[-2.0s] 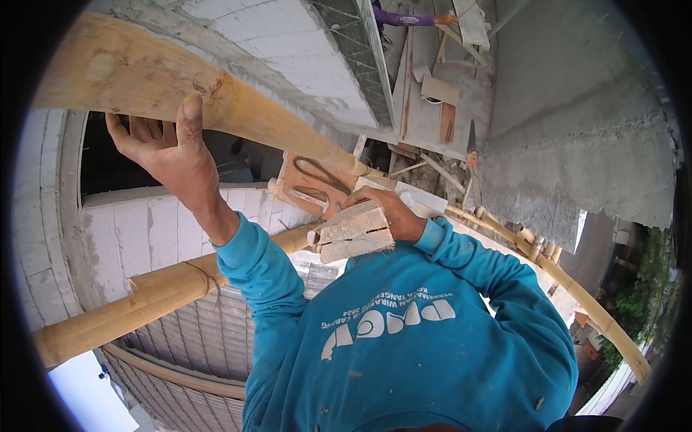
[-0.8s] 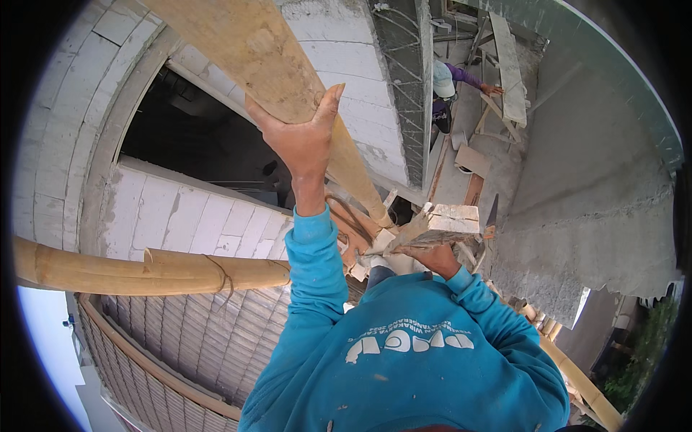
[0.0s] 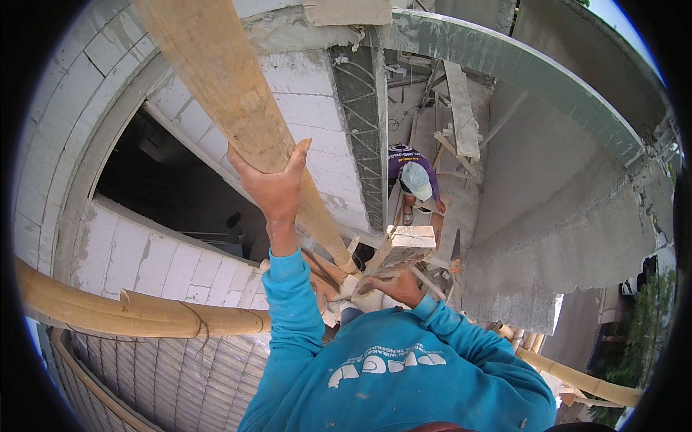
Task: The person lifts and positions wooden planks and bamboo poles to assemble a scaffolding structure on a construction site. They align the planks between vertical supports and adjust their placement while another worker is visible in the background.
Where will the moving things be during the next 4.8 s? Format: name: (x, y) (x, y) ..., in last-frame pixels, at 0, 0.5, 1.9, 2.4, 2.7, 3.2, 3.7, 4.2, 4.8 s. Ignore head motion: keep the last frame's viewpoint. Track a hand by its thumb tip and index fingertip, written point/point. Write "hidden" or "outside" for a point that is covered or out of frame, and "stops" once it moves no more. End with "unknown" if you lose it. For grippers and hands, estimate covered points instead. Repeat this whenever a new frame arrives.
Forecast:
weathered wooden plank: (398, 251) (374, 249) (412, 224) (413, 226) (420, 240) (431, 283) (435, 280) (445, 283) (453, 294)
left hand: (303, 143)/(240, 132) (285, 143)/(228, 133) (297, 137)/(239, 125) (298, 138)/(236, 127) (298, 139)/(234, 128) (295, 141)/(234, 129) (293, 141)/(232, 130) (298, 141)/(235, 129) (302, 138)/(238, 127)
right hand: (366, 284)/(372, 259) (362, 279)/(373, 253) (387, 251)/(397, 239) (384, 252)/(396, 236) (386, 265)/(390, 252) (394, 291)/(394, 275) (404, 291)/(406, 274) (407, 294)/(409, 279) (416, 298)/(418, 282)

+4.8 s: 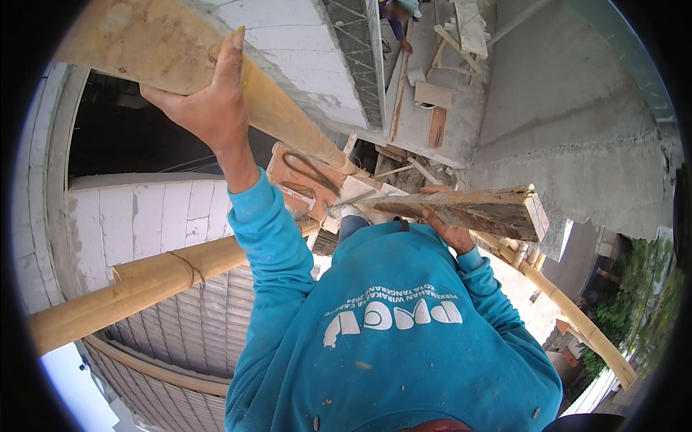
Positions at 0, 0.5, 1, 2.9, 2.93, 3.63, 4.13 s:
weathered wooden plank: (465, 211) (463, 206) (458, 199) (452, 196) (453, 194) (453, 187) (457, 186)
right hand: (423, 213)/(425, 194) (423, 209)/(425, 191) (419, 208)/(422, 189) (418, 206)/(421, 189) (418, 204)/(420, 187) (415, 199)/(418, 182) (415, 198)/(419, 180)

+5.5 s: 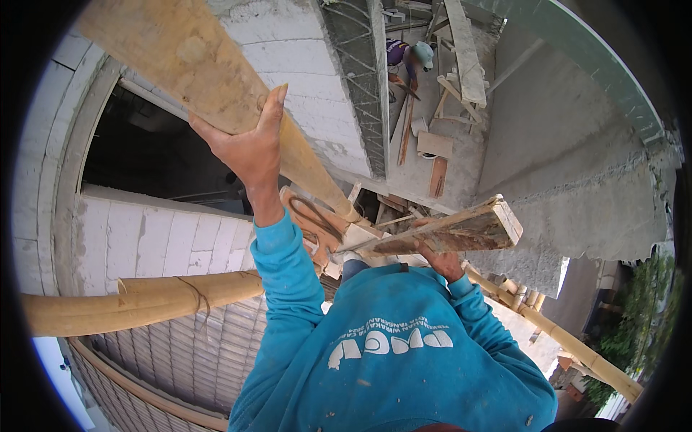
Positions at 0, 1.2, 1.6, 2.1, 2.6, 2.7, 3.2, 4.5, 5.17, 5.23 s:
weathered wooden plank: (454, 231) (452, 233) (454, 232) (453, 232) (445, 235) (449, 229) (450, 190) (435, 243) stops
left hand: (284, 87)/(204, 85) (285, 87)/(206, 84) (286, 87)/(200, 85) (290, 86)/(208, 83) (310, 86)/(220, 73) (317, 83)/(225, 68) (325, 72)/(233, 58) (291, 85)/(216, 84) stops
right hand: (415, 245)/(418, 227) (414, 246)/(418, 229) (414, 246)/(418, 228) (414, 245)/(417, 227) (421, 241)/(424, 224) (423, 237)/(426, 220) (412, 221)/(411, 208) (398, 254)/(396, 237) stops

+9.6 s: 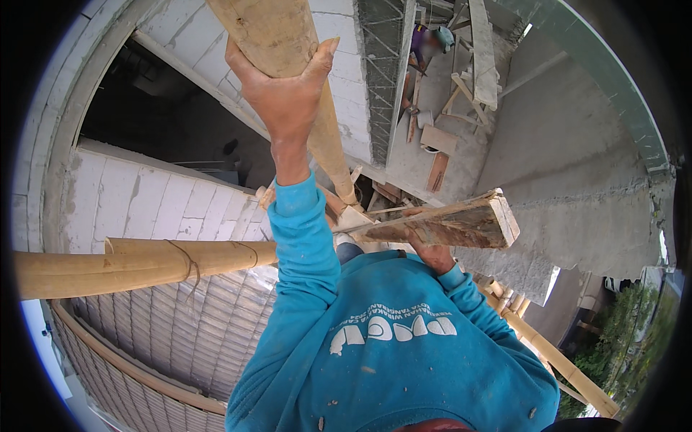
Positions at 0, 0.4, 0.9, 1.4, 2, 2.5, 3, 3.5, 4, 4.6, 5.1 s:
weathered wooden plank: (446, 225) (446, 224) (439, 221) (437, 222) (435, 220) (433, 216) (439, 212) (440, 213) (440, 214) (438, 218) (449, 203)
left hand: (342, 46)/(252, 27) (341, 46)/(253, 27) (335, 46)/(245, 27) (331, 46)/(242, 28) (335, 49)/(249, 30) (339, 51)/(255, 32) (347, 52)/(262, 27) (348, 52)/(259, 24) (352, 50)/(263, 21) (332, 47)/(245, 31) (283, 46)/(220, 37)
right hand: (405, 232)/(409, 217) (405, 232)/(409, 216) (403, 231)/(406, 215) (402, 231)/(405, 215) (402, 231)/(405, 213) (404, 227)/(406, 210) (407, 223)/(409, 209) (409, 222)/(411, 209) (408, 224)/(410, 210) (403, 229)/(408, 213) (410, 219)/(419, 203)

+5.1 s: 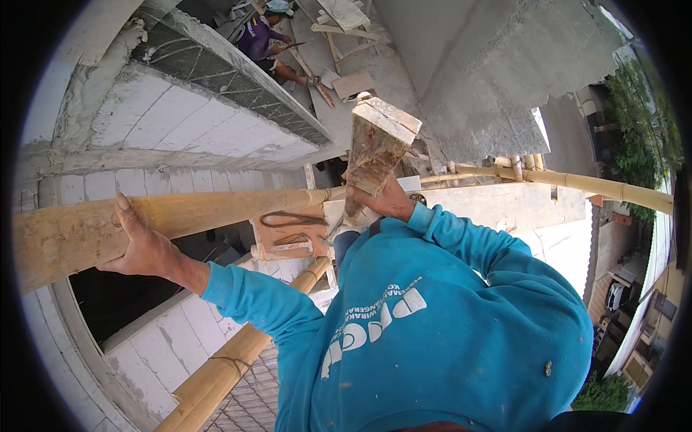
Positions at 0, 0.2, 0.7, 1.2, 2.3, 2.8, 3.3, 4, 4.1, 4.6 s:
weathered wooden plank: (375, 151) (394, 150) (463, 150) (468, 161) (549, 189) (483, 187) (480, 198) (468, 209) (469, 207) (478, 212)
left hand: (124, 191)/(93, 223) (122, 183)/(88, 217) (127, 179)/(88, 219) (132, 177)/(87, 224) (123, 245)/(101, 239) (181, 239)/(168, 222) (244, 209)/(235, 194) (236, 219)/(230, 199) stops
right hand: (351, 194)/(349, 173) (365, 182)/(370, 162) (434, 150)/(438, 136) (439, 152)/(448, 140) (526, 185)/(537, 179) (483, 192)/(485, 172) (477, 201)/(479, 187) (457, 205)/(459, 194) (460, 205)/(460, 194) (457, 204)/(457, 188)

